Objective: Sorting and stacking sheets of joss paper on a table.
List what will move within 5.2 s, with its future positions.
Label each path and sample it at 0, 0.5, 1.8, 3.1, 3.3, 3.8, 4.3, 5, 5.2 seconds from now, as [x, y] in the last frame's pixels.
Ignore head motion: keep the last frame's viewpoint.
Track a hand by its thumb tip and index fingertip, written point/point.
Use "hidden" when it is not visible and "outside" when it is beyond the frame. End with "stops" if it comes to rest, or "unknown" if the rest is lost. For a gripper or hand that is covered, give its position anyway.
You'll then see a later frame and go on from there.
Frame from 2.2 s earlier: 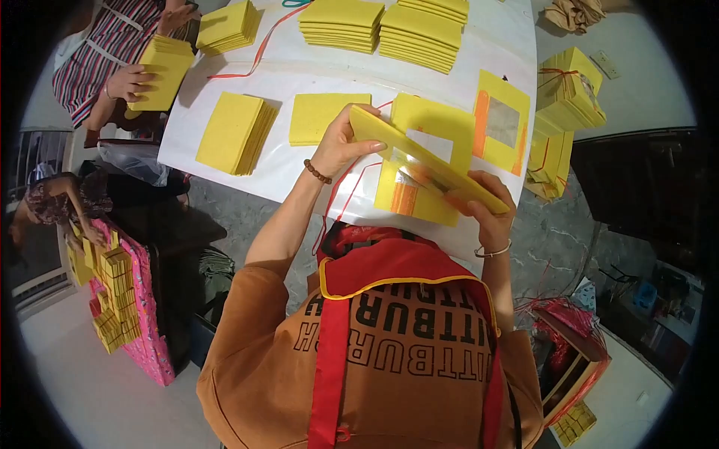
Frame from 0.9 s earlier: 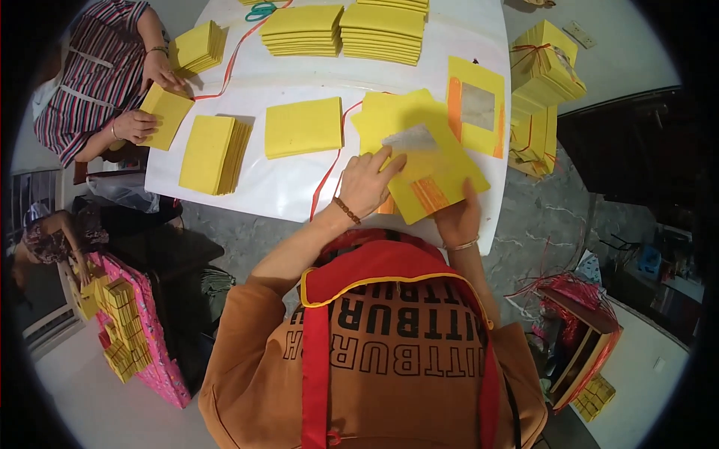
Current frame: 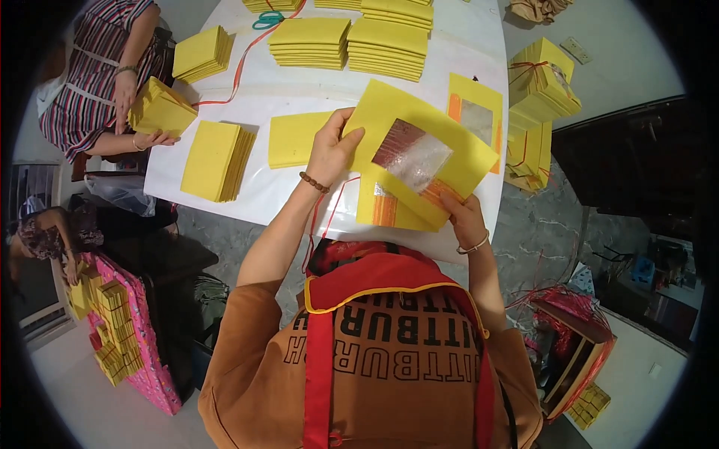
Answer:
yellow joss paper sheaf with silver foil: [418, 155] [428, 149] [413, 175] [403, 172] [405, 171] [404, 182] [401, 135] [309, 137] [310, 137]
left hand: [361, 131]/[361, 113] [368, 162]/[379, 137] [372, 176]/[364, 177] [410, 192]/[417, 166] [409, 194]/[418, 167] [399, 203]/[413, 181] [373, 151]/[389, 132] [312, 162]/[321, 136] [311, 166]/[318, 137]
right hand: [442, 196]/[435, 186] [449, 193]/[444, 179] [435, 194]/[442, 176] [427, 186]/[435, 171] [415, 203]/[430, 177] [407, 209]/[419, 181] [459, 198]/[464, 182] [452, 202]/[449, 193] [450, 201]/[449, 192]

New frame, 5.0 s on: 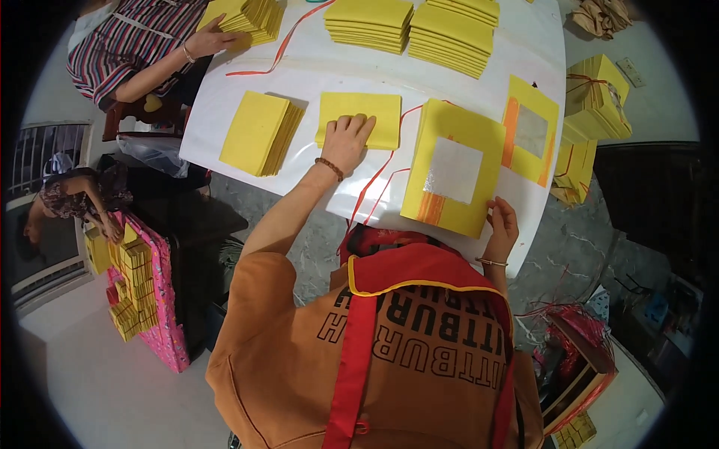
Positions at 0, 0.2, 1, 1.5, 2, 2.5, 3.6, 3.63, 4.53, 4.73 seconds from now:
left hand: [361, 145]/[373, 120] [359, 148]/[370, 121] [421, 218]/[432, 203] [424, 196]/[422, 193] [420, 193]/[421, 194] [417, 208]/[437, 185] [420, 177]/[418, 172] [420, 176]/[417, 172] [451, 207]/[467, 180] [446, 208]/[463, 177]
right hand: [497, 208]/[495, 199] [495, 208]/[495, 198] [474, 201]/[477, 193] [491, 191]/[478, 191] [500, 193]/[481, 188] [477, 205]/[480, 193] [477, 196]/[491, 182] [476, 195]/[490, 182] [453, 224]/[468, 200] [440, 231]/[458, 200]

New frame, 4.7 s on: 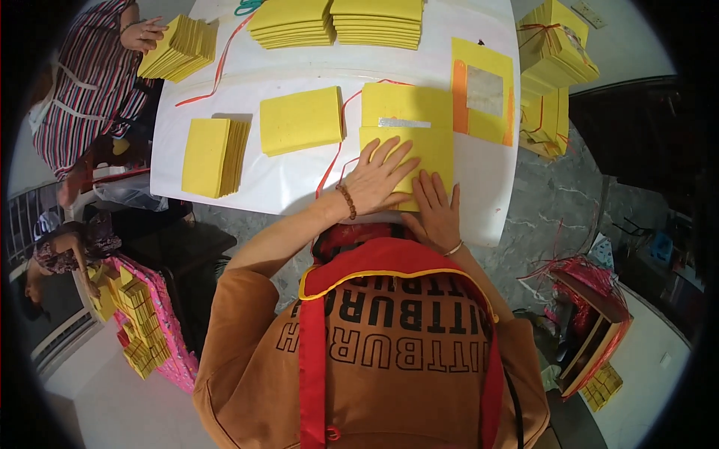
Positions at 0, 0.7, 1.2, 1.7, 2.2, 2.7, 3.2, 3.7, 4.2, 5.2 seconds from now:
yellow joss paper sheaf with silver foil: [407, 159] [348, 117] [303, 119] [304, 121] [296, 119] stops
left hand: [406, 190]/[416, 155] [342, 143]/[354, 112] [304, 137]/[317, 111] [305, 151]/[316, 116] [384, 207]/[392, 183] [385, 190]/[383, 187] [379, 175]/[380, 176] [354, 176]/[383, 168] [370, 166]/[368, 162] [410, 177]/[414, 150]
right hand: [406, 214]/[417, 179] [493, 175]/[484, 163] [470, 176]/[466, 167] [461, 172]/[461, 162] [443, 178]/[446, 167] [443, 174]/[441, 165] [441, 182]/[443, 169] [446, 191]/[445, 177] [429, 182]/[434, 164] [431, 169]/[445, 147]

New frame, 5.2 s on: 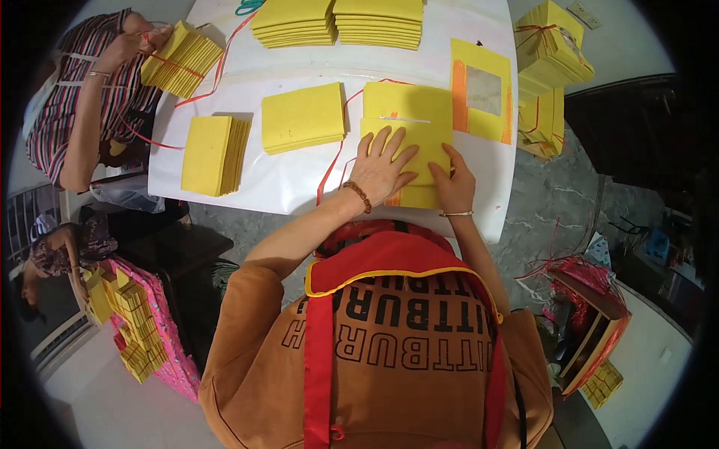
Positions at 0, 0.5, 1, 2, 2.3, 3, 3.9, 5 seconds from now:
yellow joss paper sheaf with silver foil: [407, 153] [406, 152] [359, 104] [304, 118] [302, 115] stops
left hand: [412, 174]/[416, 147] [399, 188]/[409, 159] [345, 131]/[356, 102] [303, 148]/[310, 120] [302, 144]/[317, 118] [382, 197]/[384, 183] [376, 175]/[377, 178] [372, 167]/[370, 159]
right hand: [433, 166]/[446, 145] [406, 201]/[421, 166] [484, 177]/[480, 164] [466, 177]/[465, 168] [447, 177]/[450, 165] [439, 178]/[435, 171] [443, 181]/[438, 166] [440, 168]/[444, 151]

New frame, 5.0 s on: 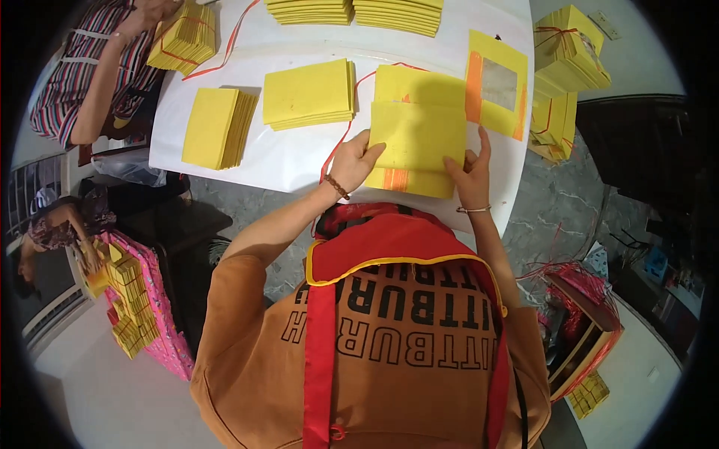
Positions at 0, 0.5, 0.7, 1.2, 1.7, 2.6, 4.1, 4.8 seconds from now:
yellow joss paper sheaf with silver foil: [417, 137] [417, 138] [417, 138] [417, 139] [418, 139] [312, 90] stops
left hand: [380, 150]/[379, 143] [382, 145]/[363, 108] [381, 138]/[371, 99] [425, 162]/[431, 130] [407, 169]/[422, 144] [309, 116]/[318, 91] [386, 163]/[387, 162] [383, 172]/[392, 157]
right hand: [449, 158]/[455, 140] [446, 156]/[451, 142] [447, 155]/[452, 141] [425, 168]/[438, 140] [435, 166]/[442, 142] [478, 164]/[476, 154] [468, 160]/[445, 157] [443, 168]/[446, 152]

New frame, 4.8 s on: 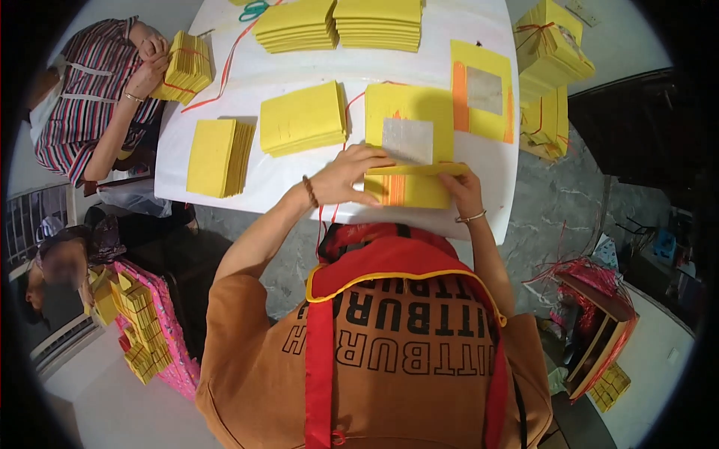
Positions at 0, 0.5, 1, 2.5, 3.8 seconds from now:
yellow joss paper sheaf with silver foil: [411, 157] [410, 178] [415, 153] [410, 150] [301, 118]
left hand: [377, 190]/[386, 174] [369, 208]/[388, 198] [380, 151]/[373, 157] [411, 186]/[423, 159] [305, 144]/[315, 116]
right hand: [438, 180]/[439, 163] [439, 211]/[435, 197] [441, 162]/[448, 149] [419, 178]/[434, 149] [455, 175]/[454, 162]

